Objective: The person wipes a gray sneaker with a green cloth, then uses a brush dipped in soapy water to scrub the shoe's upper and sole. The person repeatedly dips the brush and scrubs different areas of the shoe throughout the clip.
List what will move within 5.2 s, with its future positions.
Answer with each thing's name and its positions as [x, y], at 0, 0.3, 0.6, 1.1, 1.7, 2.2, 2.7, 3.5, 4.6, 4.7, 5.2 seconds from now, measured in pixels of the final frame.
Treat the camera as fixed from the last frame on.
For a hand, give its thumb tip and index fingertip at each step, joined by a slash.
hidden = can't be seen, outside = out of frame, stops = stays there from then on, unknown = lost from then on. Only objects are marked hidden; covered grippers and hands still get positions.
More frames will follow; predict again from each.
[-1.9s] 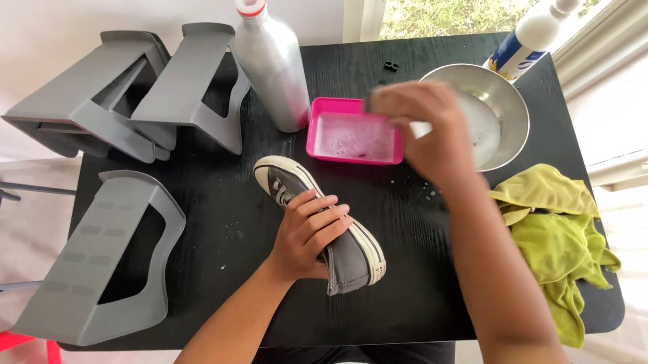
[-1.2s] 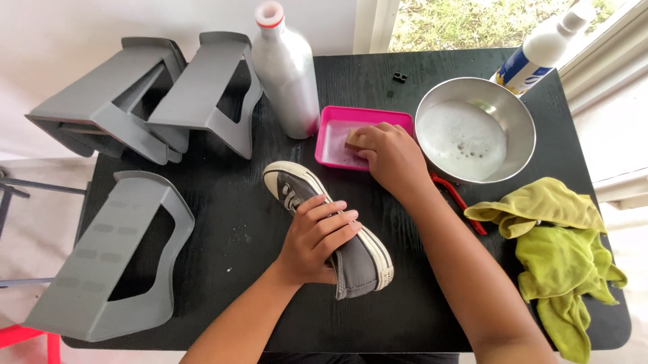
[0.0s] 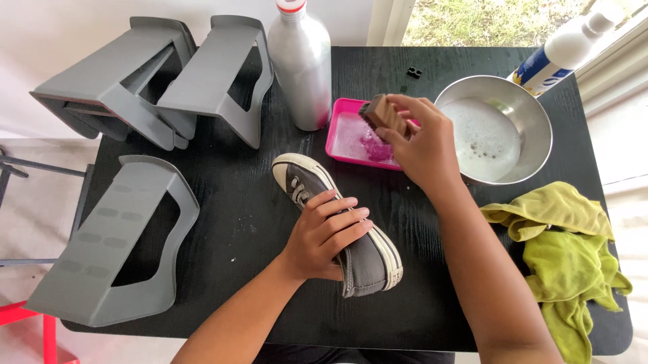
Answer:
gray canvas sneaker: [340, 222] [340, 225] [341, 224] [341, 223] [341, 223] [342, 225] [335, 225] [318, 254] [346, 256] [347, 255] [345, 250]
wooden scrub brush: [387, 116] [400, 109] [467, 87] [495, 99] [508, 87] [510, 107] [504, 96] [504, 97] [406, 293] [406, 279] [417, 301]
left hand: [372, 259]/[373, 226] [369, 255]/[374, 226] [367, 256]/[371, 226] [365, 256]/[371, 226] [365, 256]/[371, 225] [364, 253]/[370, 226] [358, 256]/[361, 237] [349, 320]/[326, 255] [353, 331]/[379, 263] [351, 331]/[379, 264] [351, 326]/[378, 262]
right hand: [379, 133]/[388, 99] [401, 118]/[413, 84] [464, 101]/[482, 68] [486, 107]/[500, 79] [505, 95]/[519, 71] [496, 118]/[509, 90] [505, 100]/[510, 80] [509, 84]/[511, 73] [420, 346]/[398, 313] [417, 309]/[400, 274] outside/[414, 339]

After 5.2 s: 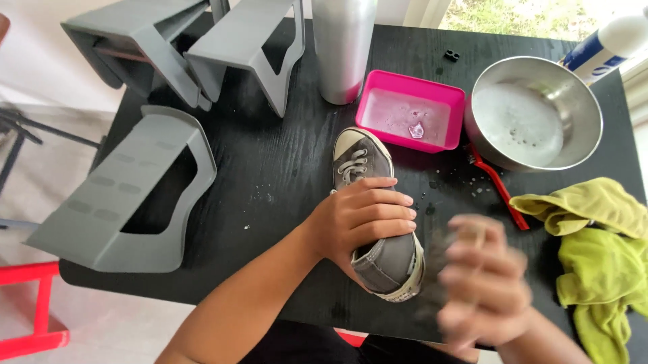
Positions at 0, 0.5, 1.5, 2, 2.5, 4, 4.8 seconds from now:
gray canvas sneaker: [376, 213] [379, 214] [381, 219] [382, 218] [383, 219] stops
wooden scrub brush: [454, 275] [448, 230] [455, 227] [447, 265] [453, 232] [444, 238] [454, 265]
left hand: [377, 294]/[411, 230] [383, 302]/[419, 232] [383, 309]/[420, 229] [388, 298]/[416, 230] [397, 302]/[420, 229] [395, 304]/[420, 232] [394, 297]/[423, 230]
right hand: [462, 353]/[447, 317] [457, 278]/[449, 236] [461, 277]/[455, 218] [463, 331]/[437, 275] [457, 282]/[450, 221] [449, 278]/[431, 223] [466, 328]/[445, 272]

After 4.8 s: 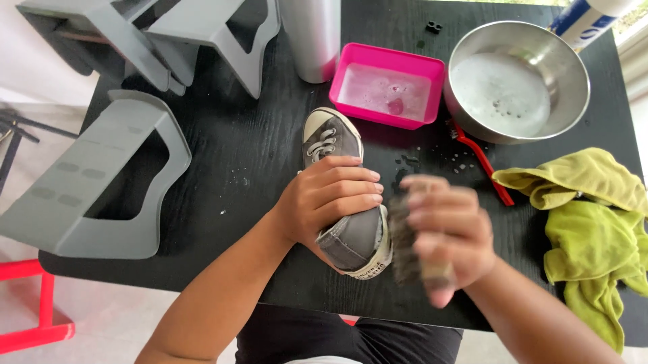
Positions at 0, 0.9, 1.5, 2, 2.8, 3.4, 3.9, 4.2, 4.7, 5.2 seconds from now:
wooden scrub brush: [420, 241] [427, 228] [423, 239] [431, 212] [414, 227] [420, 245] [436, 218] [438, 220] [414, 209] [417, 242]
left hand: [350, 273]/[383, 203] [351, 277]/[383, 204] [360, 286]/[388, 205] [354, 279]/[384, 205] [356, 286]/[385, 208] [359, 286]/[388, 205] [365, 271]/[392, 205] [364, 276]/[392, 205] [358, 282]/[390, 207] [359, 285]/[391, 207]
right hand: [431, 304]/[412, 248] [430, 288]/[417, 238] [424, 290]/[411, 257] [450, 260]/[430, 200] [426, 276]/[405, 206] [435, 307]/[398, 236] [446, 276]/[420, 207] [455, 276]/[425, 206] [417, 247]/[400, 192] [429, 305]/[406, 246]

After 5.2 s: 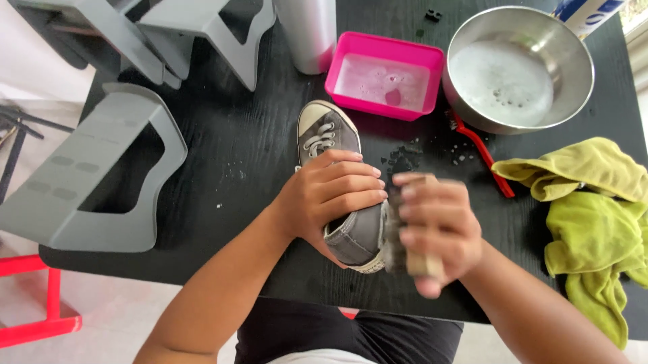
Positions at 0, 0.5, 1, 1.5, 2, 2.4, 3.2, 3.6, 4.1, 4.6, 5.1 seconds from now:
wooden scrub brush: [412, 235] [429, 206] [408, 198] [425, 222] [415, 200] [426, 213] [410, 208] [414, 185] [413, 215] [424, 207] [408, 193]
right hand: [423, 298]/[400, 239] [440, 250]/[427, 200] [413, 219]/[403, 190] [445, 281]/[426, 230] [419, 236]/[419, 190] [438, 258]/[429, 205] [416, 219]/[404, 204] [419, 209]/[424, 172] [428, 260]/[408, 215] [441, 249]/[426, 201] [412, 210]/[404, 180]

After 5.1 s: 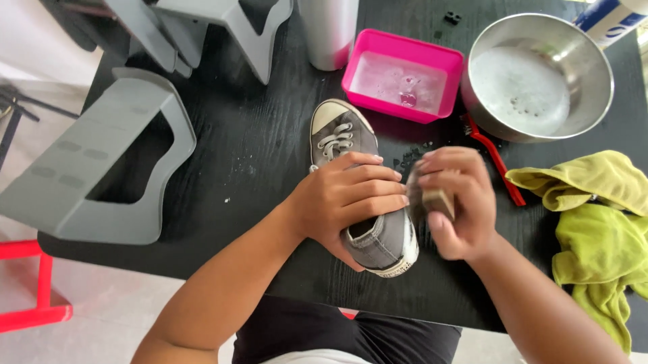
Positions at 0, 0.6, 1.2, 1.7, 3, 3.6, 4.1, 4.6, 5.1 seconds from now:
wooden scrub brush: [429, 197] [429, 208] [427, 224] [441, 226] [434, 229] [438, 224] [431, 193] [438, 225] [435, 195]
right hand: [434, 215]/[425, 184] [434, 221]/[414, 198] [430, 252]/[418, 215] [458, 281]/[443, 234] [451, 265]/[427, 220] [451, 271]/[432, 220] [433, 214]/[424, 176] [457, 257]/[425, 211] [435, 208]/[421, 180]

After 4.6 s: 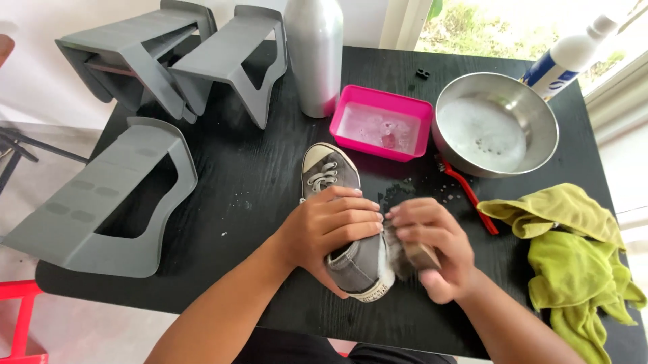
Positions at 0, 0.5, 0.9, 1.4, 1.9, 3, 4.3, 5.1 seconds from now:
wooden scrub brush: [412, 249] [409, 223] [415, 242] [413, 224] [407, 226] [423, 224] [416, 234] [410, 217]
left hand: [353, 301]/[380, 229] [358, 302]/[383, 229] [354, 297]/[380, 228] [363, 300]/[386, 229] [360, 296]/[385, 229] [378, 254]/[393, 227] [365, 249]/[380, 224] [366, 282]/[378, 223]
right hand: [428, 275]/[401, 237] [409, 234]/[397, 210] [432, 263]/[410, 237] [414, 250]/[403, 215] [402, 250]/[393, 216] [431, 263]/[421, 214] [428, 269]/[412, 237] [409, 235]/[399, 201]

